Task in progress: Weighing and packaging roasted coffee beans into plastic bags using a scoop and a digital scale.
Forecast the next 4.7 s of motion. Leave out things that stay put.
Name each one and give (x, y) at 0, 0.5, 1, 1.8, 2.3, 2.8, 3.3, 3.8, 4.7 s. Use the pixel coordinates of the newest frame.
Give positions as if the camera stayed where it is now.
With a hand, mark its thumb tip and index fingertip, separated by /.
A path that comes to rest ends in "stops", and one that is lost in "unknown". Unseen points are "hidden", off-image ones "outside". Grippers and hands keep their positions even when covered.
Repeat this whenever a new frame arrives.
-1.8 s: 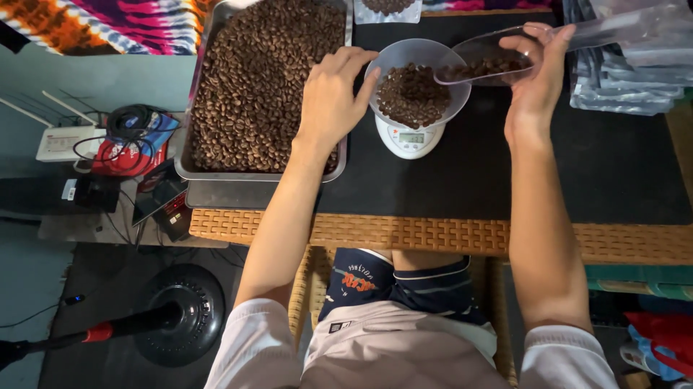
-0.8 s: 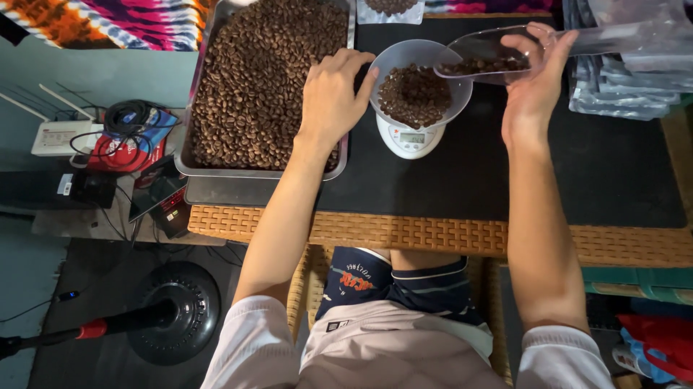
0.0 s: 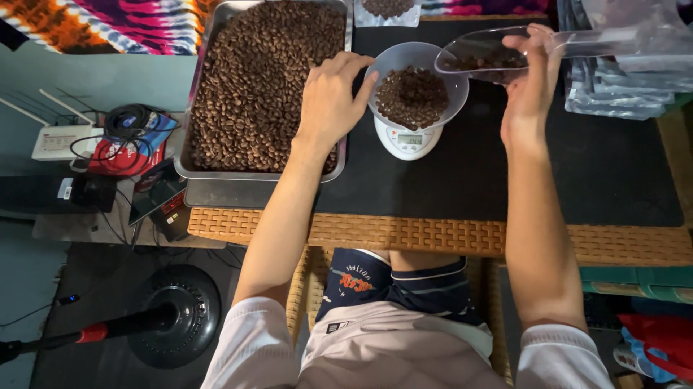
clear plastic scoop: (525, 52) (508, 49) (514, 45) (511, 45) (502, 51) (505, 51) (517, 47) stops
left hand: (373, 74)/(372, 62) (374, 75)/(373, 62) (374, 75)/(372, 61) (375, 75)/(373, 61) (376, 75)/(373, 62) (375, 76)/(373, 62) (384, 82)/(385, 65) (385, 81)/(386, 64) (397, 88)/(398, 67)
right hand: (535, 40)/(531, 31) (480, 63)/(514, 33) (487, 59)/(517, 24) (492, 59)/(513, 24) (487, 71)/(511, 23) (500, 56)/(512, 34) (530, 42)/(518, 33) (535, 42)/(522, 25) (540, 51)/(525, 26)

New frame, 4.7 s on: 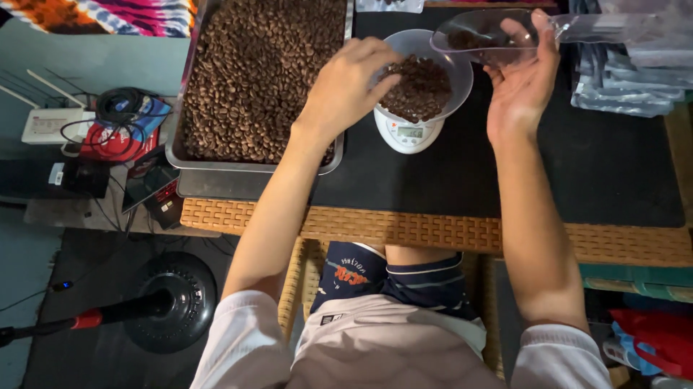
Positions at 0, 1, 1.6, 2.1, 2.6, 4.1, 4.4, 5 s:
clear plastic scoop: (524, 35) (527, 35) (484, 42) (349, 106) (317, 92) (275, 41) stops
empty silver plastic pouch: (653, 24) (653, 24) (653, 24) (653, 24) (653, 24) (653, 24) (653, 24) outside
left hand: (398, 79)/(400, 56) (470, 27)/(460, 41) (428, 83)/(419, 14) (296, 131)/(290, 63) (272, 104)/(230, 42) (326, 75)/(320, 49) (402, 85)/(409, 68) (587, 83)/(582, 82)
right hand: (549, 43)/(534, 16) (544, 41)/(533, 21) (491, 67)/(492, 25) (412, 139)/(425, 123) (350, 141)/(363, 131) (387, 130)/(391, 111) (569, 72)/(595, 51) (661, 73)/(647, 77)

